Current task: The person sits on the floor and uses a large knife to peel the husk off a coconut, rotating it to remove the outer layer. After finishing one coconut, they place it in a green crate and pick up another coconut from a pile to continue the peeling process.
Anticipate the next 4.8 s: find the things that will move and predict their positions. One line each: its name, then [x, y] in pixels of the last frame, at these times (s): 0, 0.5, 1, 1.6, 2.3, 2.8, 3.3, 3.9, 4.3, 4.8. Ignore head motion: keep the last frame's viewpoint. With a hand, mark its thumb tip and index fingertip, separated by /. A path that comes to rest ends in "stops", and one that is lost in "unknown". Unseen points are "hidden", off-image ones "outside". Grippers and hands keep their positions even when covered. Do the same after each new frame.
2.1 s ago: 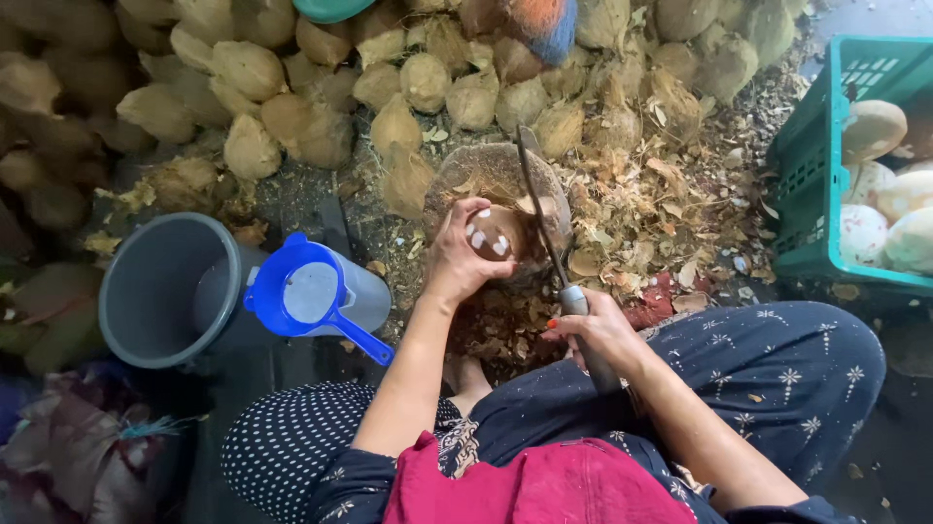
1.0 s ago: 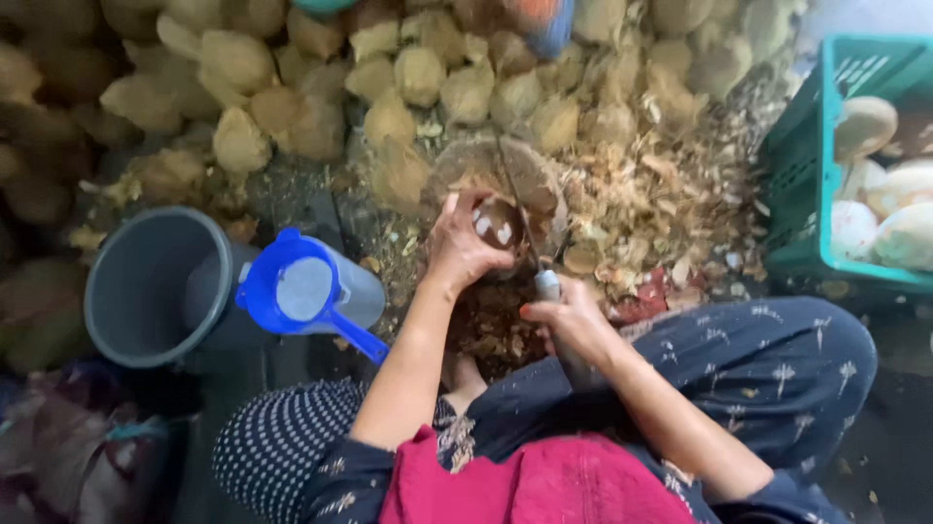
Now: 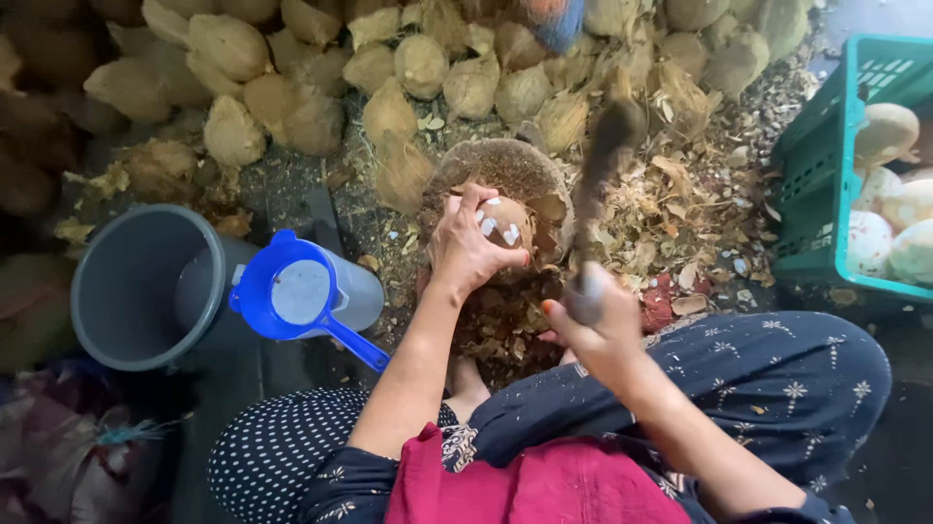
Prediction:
large curved knife: [590, 233] [614, 214] [564, 253] [548, 256] [554, 258] [548, 266] [533, 269] [549, 268] [533, 280] [551, 271]
peeled brown coconut with white patches: [501, 226] [502, 223] [476, 231] [491, 240] [496, 248] [502, 240] [496, 251] [498, 248] [480, 236] [504, 237]
left hand: [526, 257]/[493, 197] [526, 258]/[499, 196] [505, 257]/[461, 202] [520, 281]/[482, 194] [503, 294]/[490, 218] [526, 270]/[497, 209] [518, 279]/[495, 218] [509, 279]/[501, 228] [507, 276]/[470, 206] [535, 274]/[498, 202]
right hand: [548, 302]/[568, 299] [549, 325]/[572, 315] [543, 322]/[548, 314] [547, 334]/[552, 320] [542, 328]/[550, 311] [543, 343]/[550, 334] [531, 339]/[538, 329] [542, 340]/[549, 338] [527, 360]/[535, 350] [545, 342]/[547, 328]

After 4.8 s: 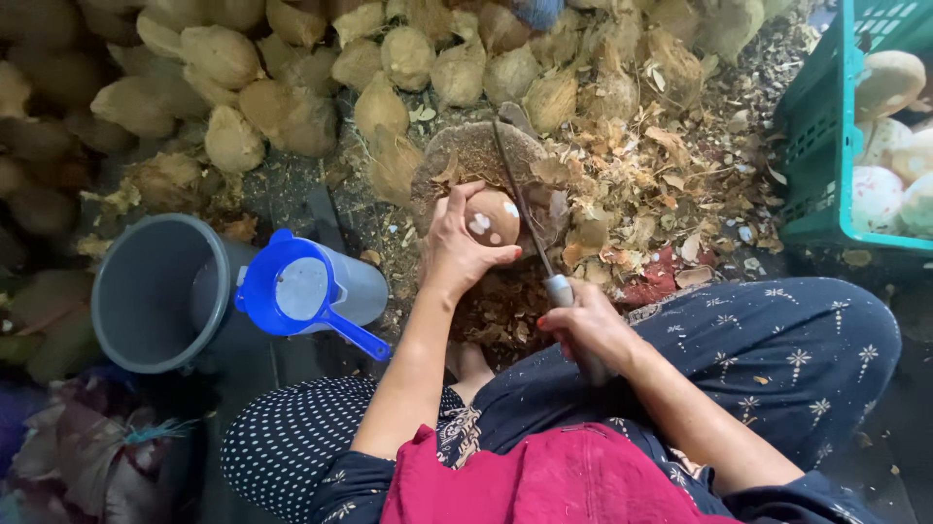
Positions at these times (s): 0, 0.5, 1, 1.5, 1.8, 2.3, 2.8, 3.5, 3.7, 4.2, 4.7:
large curved knife: [541, 250] [538, 238] [546, 230] [538, 234] [564, 225] [562, 203] [565, 247] [571, 218] [556, 234] [496, 252] [501, 241]
peeled brown coconut with white patches: [490, 220] [486, 218] [490, 224] [481, 222] [477, 220] [501, 224] [472, 233] [415, 210] [409, 208] [458, 239] [455, 235]
left hand: [523, 254]/[482, 186] [506, 257]/[484, 183] [496, 265]/[494, 189] [487, 264]/[484, 187] [501, 256]/[461, 183] [518, 263]/[503, 193] [494, 267]/[469, 201] [354, 190]/[397, 187] [341, 219]/[367, 165] [428, 199]/[442, 205] [427, 196]/[425, 186]
right hand: [540, 322]/[542, 308] [532, 304]/[542, 306] [539, 295]/[548, 296] [534, 307]/[542, 305] [548, 299]/[559, 293] [544, 309]/[553, 291] [547, 312]/[556, 305] [559, 293]/[571, 288] [550, 313]/[555, 302] [530, 320]/[547, 308] [525, 309]/[543, 297]

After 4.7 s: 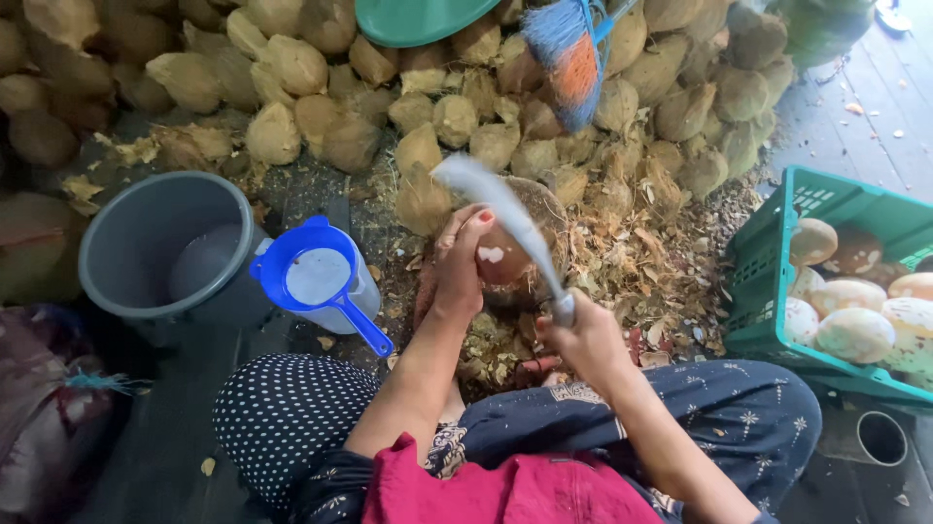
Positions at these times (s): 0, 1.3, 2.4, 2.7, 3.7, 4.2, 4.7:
large curved knife: [542, 262] [558, 288] [531, 293] [532, 233] [567, 226] stops
peeled brown coconut with white patches: [499, 252] [474, 220] [491, 217] [491, 207] outside outside [929, 262]
left hand: [488, 213]/[484, 207] [420, 215]/[477, 195] [427, 201]/[490, 182] [435, 193]/[472, 189] [613, 326]/[617, 283] [583, 305]/[578, 271] [565, 311]/[593, 278]
right hand: [540, 330]/[556, 323] [545, 356]/[557, 359] [524, 334]/[525, 342] [524, 284]/[540, 272] outside outside [587, 360]/[587, 306]

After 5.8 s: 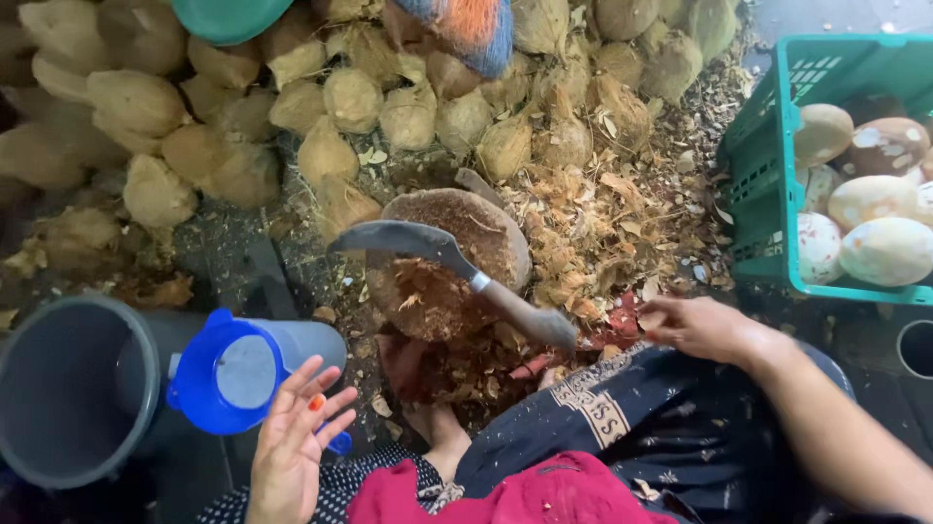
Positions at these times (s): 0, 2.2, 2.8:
yellowish husked coconut: [504, 146] [488, 151] [540, 135]
left hand: [317, 399]/[317, 360] [327, 438]/[338, 409] [325, 436]/[335, 401]
right hand: [651, 331]/[648, 312] [487, 134]/[508, 127] [591, 124]/[560, 91]

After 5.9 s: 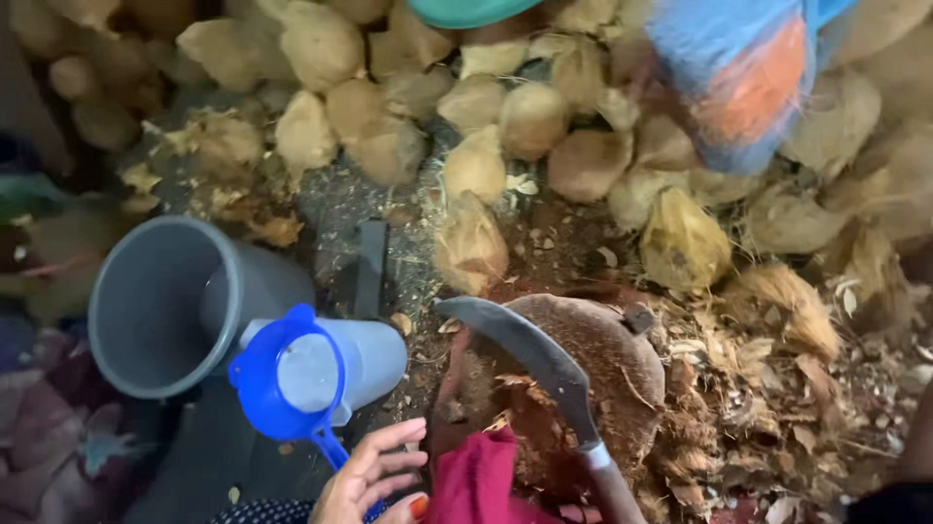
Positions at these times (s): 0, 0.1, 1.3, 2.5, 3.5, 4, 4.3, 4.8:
pale pointed husked coconut: [475, 166] [475, 166] [475, 166] [619, 193] [624, 114] stops
tan fibrous husked coconut: [469, 245] [469, 245] [469, 245] [469, 245] [488, 234] [522, 217] [484, 194] [403, 207]
left hand: [425, 498]/[417, 426] [422, 505]/[420, 430] [320, 454]/[325, 380] [658, 180]/[608, 111] [516, 249]/[468, 220] [513, 237]/[497, 196] [450, 211]/[467, 159] [312, 237]/[410, 177]

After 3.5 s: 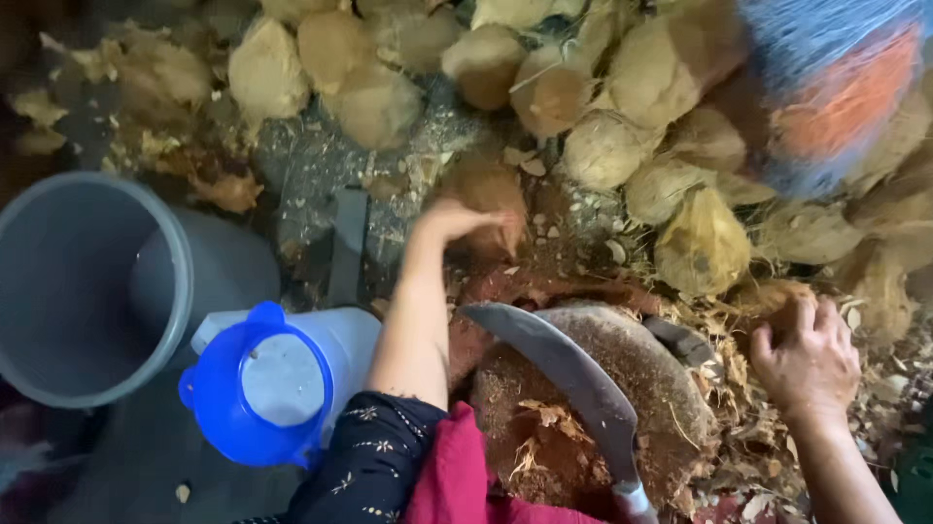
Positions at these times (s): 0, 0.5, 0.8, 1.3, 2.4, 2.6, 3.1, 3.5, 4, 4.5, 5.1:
large curved knife: [620, 451] [620, 451] [620, 451] [620, 451] outside outside [647, 501] outside outside outside outside
tan fibrous husked coconut: [483, 204] [534, 191] [504, 166] [441, 221] outside [572, 502] outside [615, 509] [617, 478] [602, 462] [603, 470]
left hand: [514, 224]/[457, 186] [521, 213]/[502, 164] [462, 182]/[479, 120] [326, 218]/[440, 143] outside/[452, 428] [554, 456]/[467, 366] outside/[617, 411] [593, 479]/[687, 421] [604, 445]/[680, 403] [567, 453]/[650, 396] [567, 461]/[655, 404]
right hand: [762, 329]/[798, 298] [766, 326]/[799, 302] [762, 324]/[798, 297] [767, 349]/[751, 336] outside outside outside/[598, 523] outside outside outside outside

